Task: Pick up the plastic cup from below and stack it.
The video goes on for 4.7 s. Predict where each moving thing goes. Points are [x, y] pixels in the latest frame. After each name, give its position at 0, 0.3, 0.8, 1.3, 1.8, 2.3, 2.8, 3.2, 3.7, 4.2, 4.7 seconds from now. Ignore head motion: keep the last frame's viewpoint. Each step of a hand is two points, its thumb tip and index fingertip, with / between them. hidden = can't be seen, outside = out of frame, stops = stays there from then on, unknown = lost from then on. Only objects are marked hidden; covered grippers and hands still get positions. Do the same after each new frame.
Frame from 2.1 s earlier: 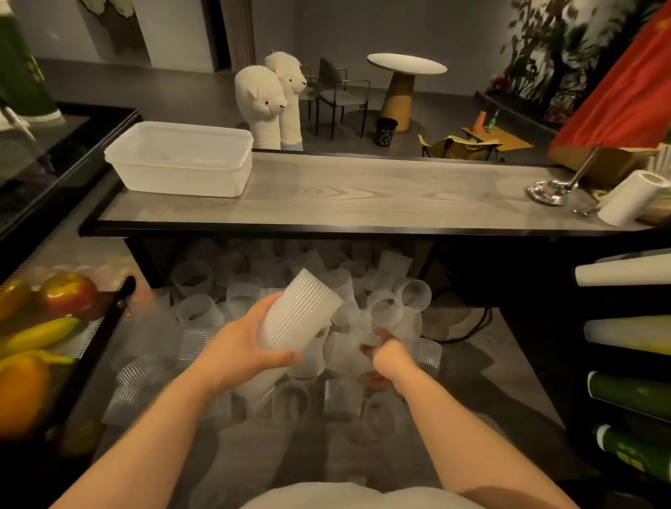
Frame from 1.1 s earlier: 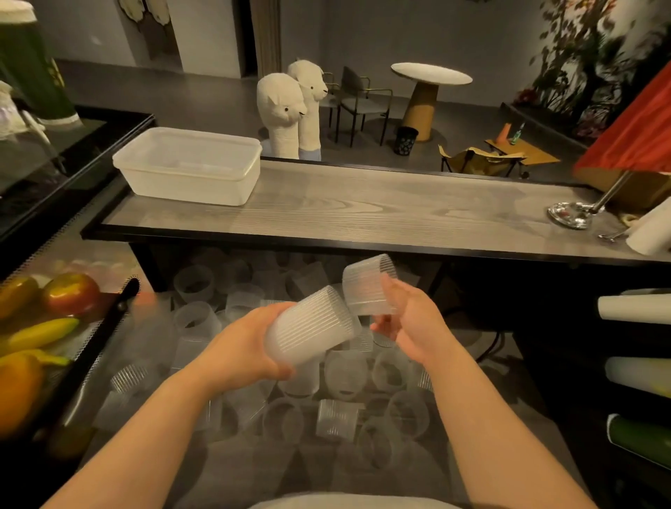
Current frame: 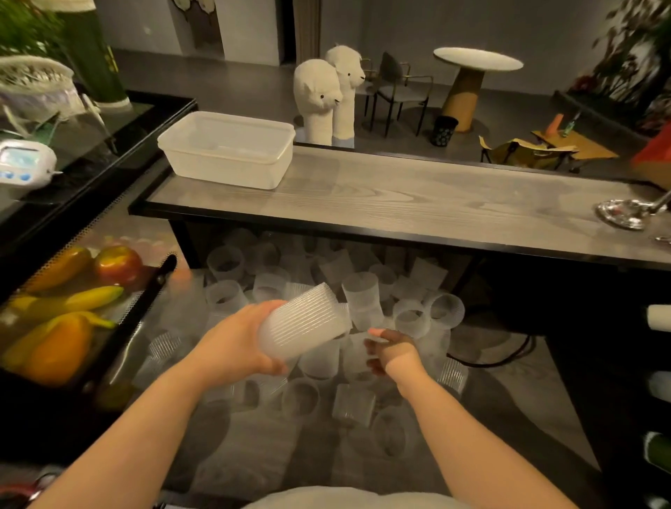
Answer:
stack of ribbed plastic cups: [302, 322] [306, 317] [326, 299] [331, 291] [318, 292] [321, 292] [341, 304] [345, 310] [359, 310] [351, 309] [349, 310]
clear ribbed plastic cup: [362, 355] [371, 302] [363, 272] hidden hidden hidden hidden hidden hidden hidden hidden
clear ribbed plastic cup: hidden hidden hidden hidden [411, 311] [410, 319] [403, 286] [396, 289] hidden hidden hidden
clear ribbed plastic cup: [445, 312] [445, 312] [445, 312] [445, 312] [445, 312] [445, 312] [445, 312] [445, 312] [445, 312] [448, 309] [401, 286]
left hand: [287, 371]/[291, 303] [292, 363]/[295, 297] [312, 341]/[312, 279] [321, 333]/[309, 279] [310, 333]/[296, 279] [310, 331]/[298, 279] [327, 346]/[329, 288] [330, 353]/[336, 289] [340, 352]/[344, 292] [330, 347]/[333, 289] [334, 351]/[332, 292]
right hand: [368, 337]/[368, 331] [392, 292]/[394, 278] [382, 277]/[383, 254] [391, 292]/[395, 262] [401, 316]/[399, 291] [407, 316]/[407, 292] [423, 276]/[421, 270] [408, 284]/[404, 278] [408, 295]/[399, 296] [434, 309]/[432, 300] [422, 283]/[421, 270]

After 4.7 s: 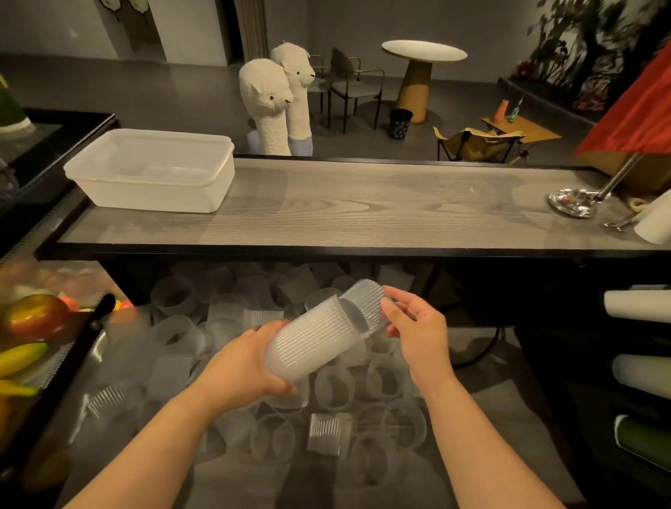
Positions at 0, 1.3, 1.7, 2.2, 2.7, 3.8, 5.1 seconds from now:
stack of ribbed plastic cups: [311, 339] [233, 344] [221, 345] [198, 351] [179, 353] [207, 373] [260, 392]
clear ribbed plastic cup: hidden [300, 293] [256, 300] hidden hidden hidden hidden
clear ribbed plastic cup: hidden hidden hidden hidden [284, 385] [252, 342] hidden
clear ribbed plastic cup: [329, 433] [329, 433] [329, 433] [329, 433] [329, 433] [329, 433] [314, 336]
left hand: [297, 389]/[291, 320] [224, 401]/[206, 335] [213, 405]/[195, 332] [185, 414]/[166, 339] [163, 418]/[152, 341] [176, 447]/[173, 357] [243, 475]/[225, 376]
right hand: [385, 302]/[383, 287] [308, 291]/[308, 308] [265, 306]/[263, 312] [240, 313]/[230, 300] [290, 388]/[278, 352] [263, 321]/[252, 326] [339, 336]/[331, 316]

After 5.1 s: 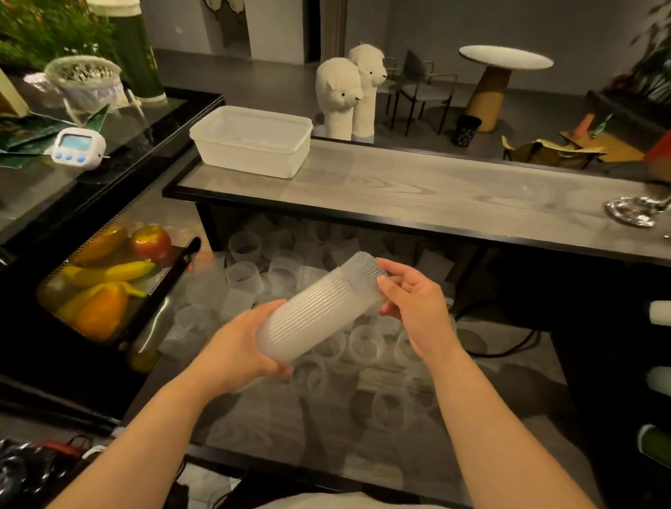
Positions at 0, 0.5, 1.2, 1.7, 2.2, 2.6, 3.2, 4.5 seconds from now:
stack of ribbed plastic cups: [310, 316] [325, 304] [333, 309] [355, 304] [337, 297] [306, 301] [293, 293] [262, 284]
clear ribbed plastic cup: hidden hidden [416, 348] [410, 283] hidden hidden hidden hidden
clear ribbed plastic cup: [366, 344] [366, 344] [366, 344] [366, 344] [366, 344] [366, 344] [365, 259] hidden
left hand: [290, 371]/[286, 299] [304, 357]/[299, 289] [310, 358]/[313, 294] [329, 351]/[334, 285] [315, 346]/[315, 282] [282, 348]/[282, 286] [270, 341]/[271, 280] [232, 331]/[239, 270]
right hand: [380, 279]/[376, 261] [388, 303]/[379, 276] [413, 366]/[408, 359] [419, 290]/[412, 281] [397, 296]/[389, 287] [359, 364]/[358, 364] [386, 259]/[385, 247] [341, 359]/[341, 358]

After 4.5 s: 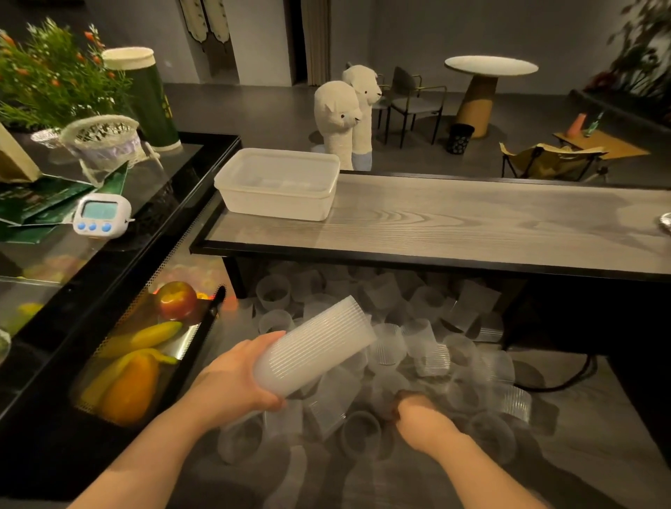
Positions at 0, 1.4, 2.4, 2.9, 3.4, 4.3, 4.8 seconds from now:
stack of ribbed plastic cups: [313, 346] [385, 329] [422, 343] [431, 346] [445, 358] [437, 367] [442, 364]
clear ribbed plastic cup: hidden hidden [499, 371] [499, 311] hidden hidden hidden
clear ribbed plastic cup: hidden hidden hidden [531, 406] [531, 406] [547, 354] [516, 329]
left hand: [288, 407]/[285, 333] [358, 383]/[356, 314] [398, 401]/[391, 327] [409, 407]/[399, 332] [424, 419]/[408, 341] [420, 423]/[401, 349] [419, 421]/[411, 345]
right hand: [397, 414]/[394, 410] [462, 359]/[457, 351] [501, 364]/[500, 352] [529, 317]/[524, 292] [529, 338]/[518, 313] [542, 347]/[551, 336] [526, 330]/[518, 310]

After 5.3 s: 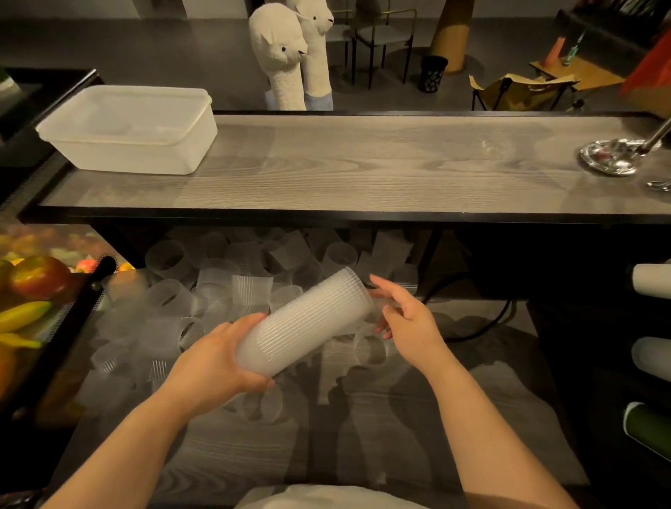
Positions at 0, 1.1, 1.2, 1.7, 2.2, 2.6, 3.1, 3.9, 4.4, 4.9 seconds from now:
stack of ribbed plastic cups: [304, 322] [291, 339] [291, 337] [287, 325] [290, 329] [295, 337] [301, 317] [292, 311] [292, 322] [290, 319]
clear ribbed plastic cup: [371, 346] [386, 298] [375, 298] hidden hidden hidden hidden hidden hidden hidden
clear ribbed plastic cup: hidden hidden hidden hidden [404, 319] [426, 310] [376, 275] hidden hidden hidden
clear ribbed plastic cup: hidden hidden hidden hidden [373, 317] [373, 317] [373, 317] [374, 316] [387, 321] [367, 269]
left hand: [274, 384]/[264, 311] [256, 398]/[255, 323] [255, 398]/[255, 320] [255, 382]/[251, 306] [254, 388]/[250, 313] [256, 389]/[258, 318] [264, 377]/[261, 300] [258, 369]/[251, 298] [258, 378]/[253, 305] [253, 382]/[252, 304]
right hand: [385, 306]/[368, 279] [418, 292]/[409, 292] [404, 290]/[396, 286] [370, 300]/[357, 280] [394, 321]/[410, 304] [431, 305]/[446, 293] [396, 275]/[394, 256] [379, 350]/[368, 340] [407, 309]/[410, 307] [393, 264]/[385, 248]

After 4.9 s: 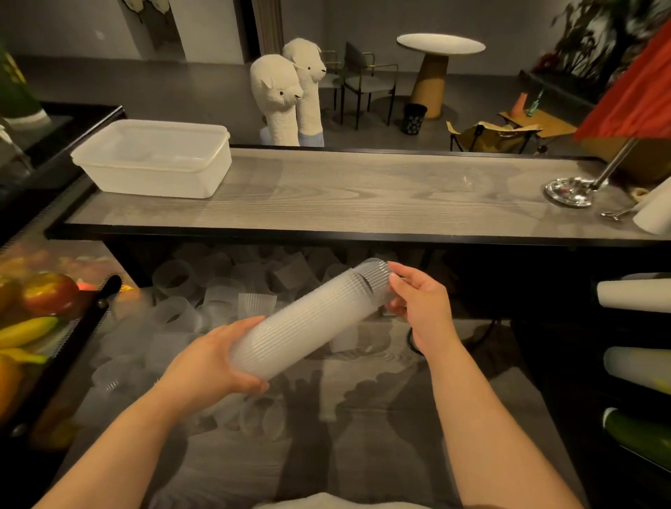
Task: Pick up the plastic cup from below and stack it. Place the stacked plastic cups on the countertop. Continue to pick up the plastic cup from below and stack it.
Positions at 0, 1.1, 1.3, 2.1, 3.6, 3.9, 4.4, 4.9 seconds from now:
stack of ribbed plastic cups: [303, 326] [261, 158] [254, 100] [230, 80] [208, 81] stops
clear ribbed plastic cup: hidden hidden hidden hidden [129, 355] [117, 351] [119, 348] [109, 340]
clear ribbed plastic cup: hidden hidden hidden hidden [174, 325] [135, 331] [120, 331] [114, 331]
left hand: [267, 387]/[265, 315] [246, 259]/[214, 176] [206, 226]/[168, 148] [154, 289]/[147, 266] [150, 373]/[134, 309] [143, 378]/[124, 296] [143, 372]/[123, 298] [131, 369]/[112, 295]
right hand: [393, 278]/[386, 264] [225, 204]/[288, 155] [217, 142]/[281, 81] [208, 111]/[272, 72] [195, 316]/[192, 326] [159, 325]/[147, 311] [149, 324]/[130, 303] [136, 334]/[122, 306]

